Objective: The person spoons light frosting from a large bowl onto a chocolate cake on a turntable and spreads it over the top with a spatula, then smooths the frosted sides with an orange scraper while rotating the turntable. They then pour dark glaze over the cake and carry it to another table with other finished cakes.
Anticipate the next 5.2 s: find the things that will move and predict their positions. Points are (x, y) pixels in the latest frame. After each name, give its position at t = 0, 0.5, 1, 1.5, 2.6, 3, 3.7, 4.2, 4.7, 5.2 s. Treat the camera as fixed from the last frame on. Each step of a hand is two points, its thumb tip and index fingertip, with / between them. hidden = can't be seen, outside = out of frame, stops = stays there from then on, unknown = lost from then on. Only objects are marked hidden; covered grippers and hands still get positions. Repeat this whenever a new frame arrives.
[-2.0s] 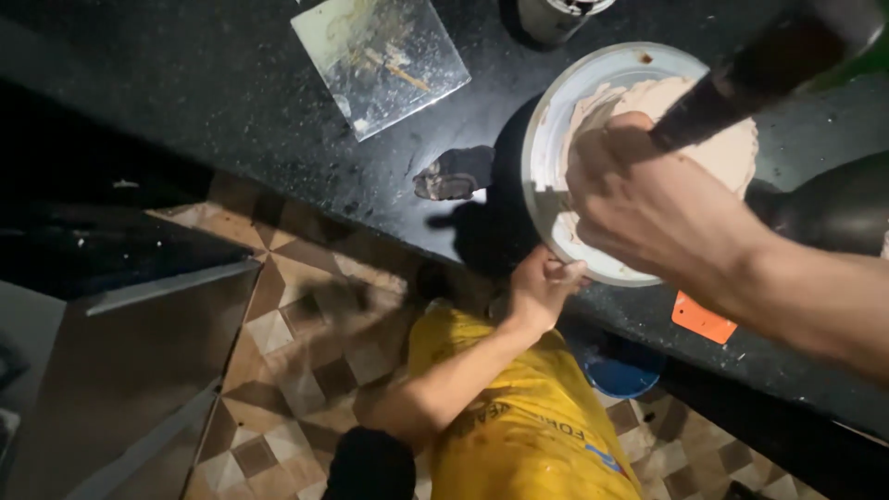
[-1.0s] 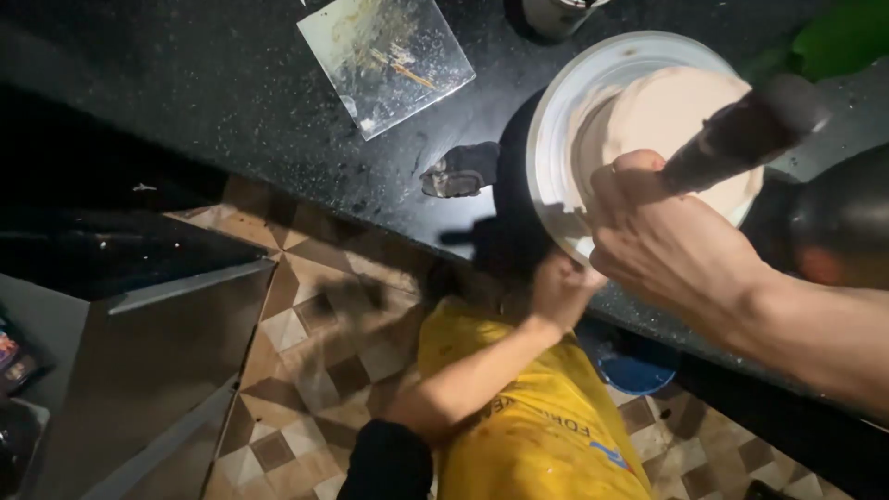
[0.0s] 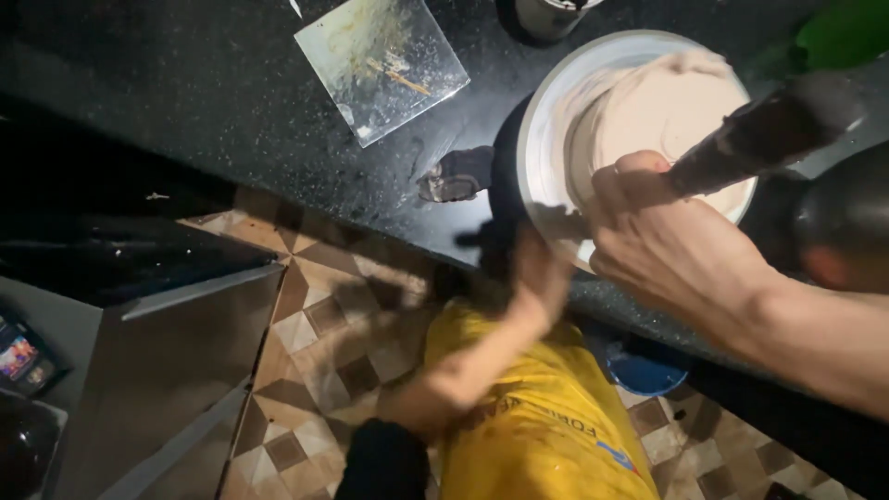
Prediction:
round silver cake turntable: (636, 153) (637, 145) (577, 179) (563, 165) (570, 180) (588, 169) (611, 178) (591, 190) (572, 193) (579, 195)
round frosted cake: (661, 139) (665, 136) (583, 167) (569, 155) (564, 173) (575, 158) (601, 184) (579, 189) (558, 193) (568, 202)
long metal icing spatula with dark handle: (671, 182) (691, 183) (874, 355) (651, 421) (670, 393) (678, 380) (677, 290) (640, 316) (605, 341) (603, 296)
left hand: (543, 211)/(534, 193) (510, 180)/(512, 171) (469, 202)/(487, 203) (468, 128)/(471, 138) (496, 84)/(486, 109) (531, 266)/(550, 259) (659, 362)/(705, 332) (545, 73)/(544, 47) (555, 387)/(582, 371) (542, 374)/(569, 347)
right hand: (659, 236)/(671, 211) (657, 246)/(667, 223) (799, 408)/(839, 378) (662, 436)/(669, 417) (662, 441)/(666, 421) (673, 410)/(688, 390) (676, 312)/(693, 293) (717, 420)/(730, 398) (602, 399)/(623, 368) (596, 363)/(613, 322)

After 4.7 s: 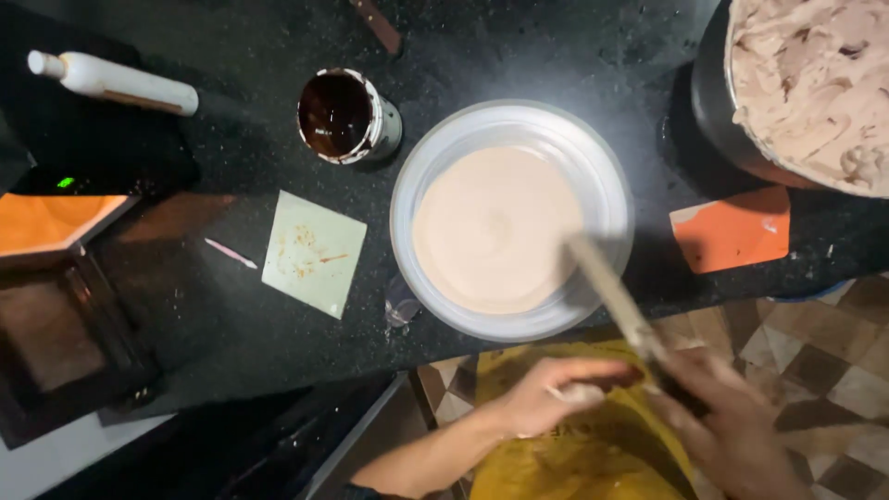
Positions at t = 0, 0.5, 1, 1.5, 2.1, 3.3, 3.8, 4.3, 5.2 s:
round silver cake turntable: (511, 221) (525, 210) (549, 206) (507, 211) (522, 215) (535, 216) (519, 203) (710, 281) (705, 259)
round frosted cake: (499, 231) (520, 223) (555, 225) (495, 217) (509, 222) (523, 233) (487, 207) (670, 288) (661, 272)
long metal icing spatula with dark handle: (633, 331) (587, 305) (576, 310) (862, 230) (648, 324) (720, 315) (793, 353) (654, 356) (626, 413)
left hand: (599, 409)/(623, 375) (581, 401)/(603, 354) (574, 404)/(601, 359) (387, 164)/(392, 181) (621, 398)/(647, 351) (522, 339)/(526, 315) (414, 258)/(439, 241) outside outside
right hand: (660, 392)/(666, 349) (611, 378)/(609, 324) (603, 379)/(600, 325) (802, 302)/(861, 263) (658, 364)/(660, 297) (745, 375)/(737, 327) (796, 365)/(778, 356) (670, 345)/(654, 340) (640, 429)/(604, 429)

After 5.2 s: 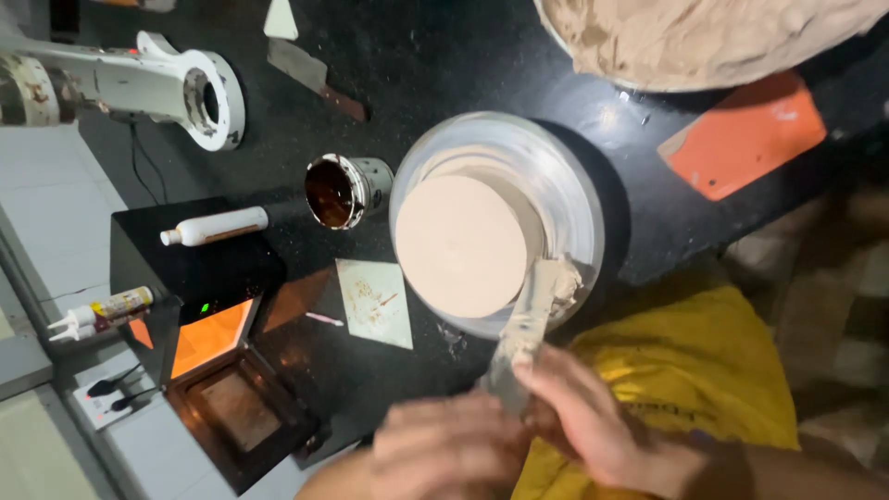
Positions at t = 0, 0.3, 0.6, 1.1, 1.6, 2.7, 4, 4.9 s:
round silver cake turntable: (497, 225) (486, 252) (478, 234) (509, 240) (531, 224) (495, 223) (510, 196) (516, 199)
round frosted cake: (467, 243) (460, 260) (453, 243) (479, 248) (500, 244) (484, 221) (516, 175) (520, 179)
long metal icing spatula with dark handle: (517, 356) (716, 165) (738, 283) (561, 322) (535, 343) (818, 228) (429, 266) (448, 273)
left hand: (501, 482)/(501, 463) (392, 289)/(348, 262) (414, 297)/(438, 277) (594, 455)/(581, 457) (537, 476)/(517, 466) (462, 302)/(479, 294) (527, 278)/(517, 261) (481, 274)/(480, 265)
right hand: (528, 365)/(503, 371) (696, 210)/(673, 226) (747, 298)/(731, 311) (576, 306)/(555, 311) (548, 339)/(532, 357) (811, 255)/(806, 275) (436, 316)/(424, 293) (457, 328)/(443, 300)

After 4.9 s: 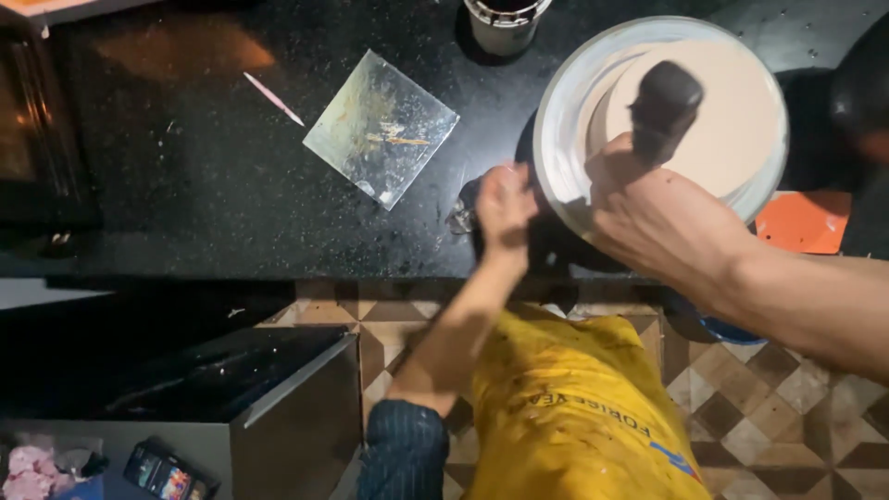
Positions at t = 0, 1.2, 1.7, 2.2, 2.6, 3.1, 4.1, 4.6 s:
round silver cake turntable: (660, 139) (649, 146) (659, 142) (602, 138) (579, 138) (575, 138) (615, 163) (598, 165)
round frosted cake: (689, 122) (673, 127) (681, 123) (613, 123) (581, 121) (567, 122) (589, 158) (567, 161)
long metal icing spatula with dark handle: (645, 156) (667, 156) (684, 156) (771, 224) (840, 258) (676, 240) stops
orange plastic scraper: (803, 222) (803, 222) (803, 222) (803, 222) (803, 222) (803, 222) (820, 217) (822, 224)
left hand: (547, 187)/(544, 179) (538, 202)/(549, 195) (523, 182)/(532, 181) (494, 178)/(504, 176) (482, 154)/(496, 162) (470, 157)/(482, 156) (555, 260)/(581, 277) (543, 255)/(555, 271)
right hand: (635, 219)/(639, 179) (649, 219)/(655, 190) (660, 223)/(683, 203) (829, 249)/(797, 220) (789, 285)/(826, 263) (726, 221)/(768, 230) (744, 265)/(755, 260) (731, 264)/(756, 243)

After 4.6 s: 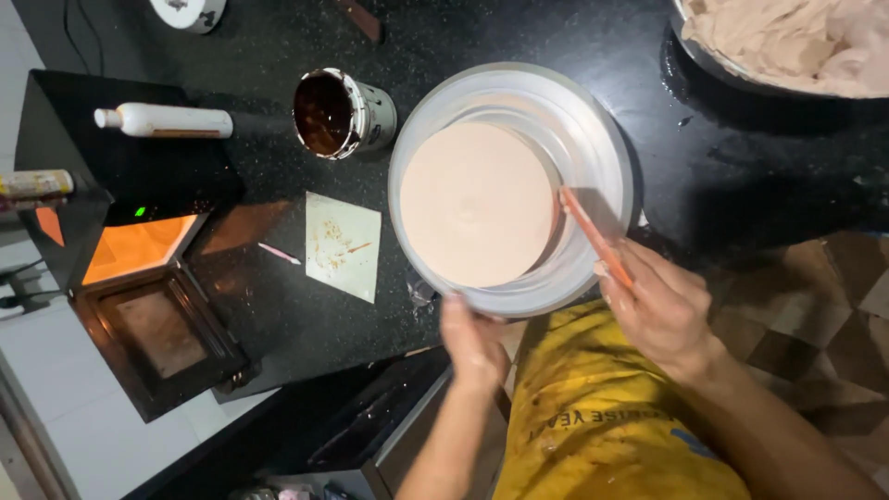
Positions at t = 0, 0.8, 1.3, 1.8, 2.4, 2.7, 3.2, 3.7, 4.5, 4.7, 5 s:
round silver cake turntable: (511, 190) (515, 183) (523, 173) (517, 179) (522, 179) (533, 175) (537, 176) (533, 178) (541, 174) (539, 179) (549, 181)
round frosted cake: (479, 203) (481, 198) (488, 190) (481, 197) (483, 196) (496, 193) (500, 194) (494, 196) (504, 193) (501, 199) (513, 198)
orange plastic scraper: (596, 237) (591, 246) (601, 245) (610, 248) (629, 258) (652, 256) (675, 259) (693, 261) (728, 260) (735, 266) (743, 270)
left hand: (487, 298)/(519, 299) (534, 324)/(539, 332) (479, 297)/(519, 291) (516, 310)/(521, 319) (485, 295)/(509, 302) (472, 284)/(510, 279) (523, 311)/(541, 313) (473, 283)/(511, 277) (500, 301)/(531, 294) (483, 291)/(523, 284) (522, 326)/(560, 319)
right hand: (608, 268)/(612, 244) (602, 279)/(601, 251) (603, 275)/(599, 254) (600, 284)/(595, 260) (597, 296)/(596, 267) (608, 294)/(604, 267) (606, 299)/(607, 270) (606, 301)/(607, 271) (610, 300)/(608, 270) (608, 308)/(606, 274) (602, 311)/(604, 279)

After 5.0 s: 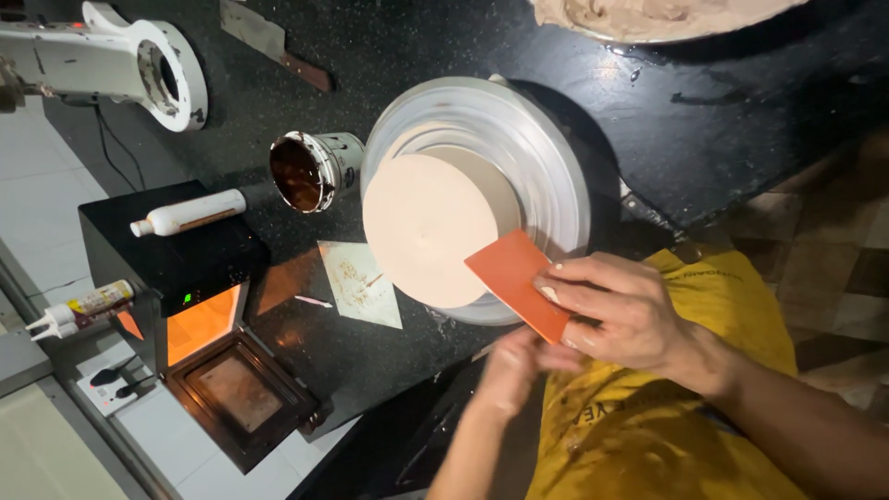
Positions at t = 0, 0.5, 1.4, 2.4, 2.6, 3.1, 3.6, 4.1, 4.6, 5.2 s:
round silver cake turntable: (476, 201) (481, 202) (467, 217) (380, 289) (380, 289) (380, 289) (380, 289) (397, 252) (464, 247) (475, 235)
round frosted cake: (436, 228) (442, 226) (441, 223) (355, 291) (355, 291) (355, 291) (355, 291) (368, 260) (453, 258) (472, 249)
long metal icing spatula with dark handle: (629, 197) (629, 197) (629, 197) (644, 189) (647, 188) (515, 281) (602, 359) (697, 189) (641, 211) (633, 207)
orange plastic scraper: (518, 283) (527, 282) (678, 168) (616, 177) stops
small dark crumpled cloth: (433, 312) (433, 312) (433, 312) (433, 348) (437, 334) (469, 334) (416, 294) (418, 304) (421, 316) (421, 316)
left hand: (508, 334)/(555, 319) (482, 310)/(514, 300) (463, 312)/(471, 309) (410, 335)/(423, 327) (417, 336)/(426, 315) (453, 337)/(461, 321) (404, 285)/(397, 283) (377, 244)/(400, 228) (614, 334)/(604, 292) (617, 321)/(589, 276)
right hand: (557, 311)/(546, 282) (561, 310)/(551, 281) (733, 180)/(722, 178) (561, 282)/(560, 254) (629, 242)/(631, 207) (531, 363)/(537, 345) (611, 414)/(602, 388) (643, 248)/(645, 236) (604, 240)/(597, 197) (595, 231)/(592, 187)

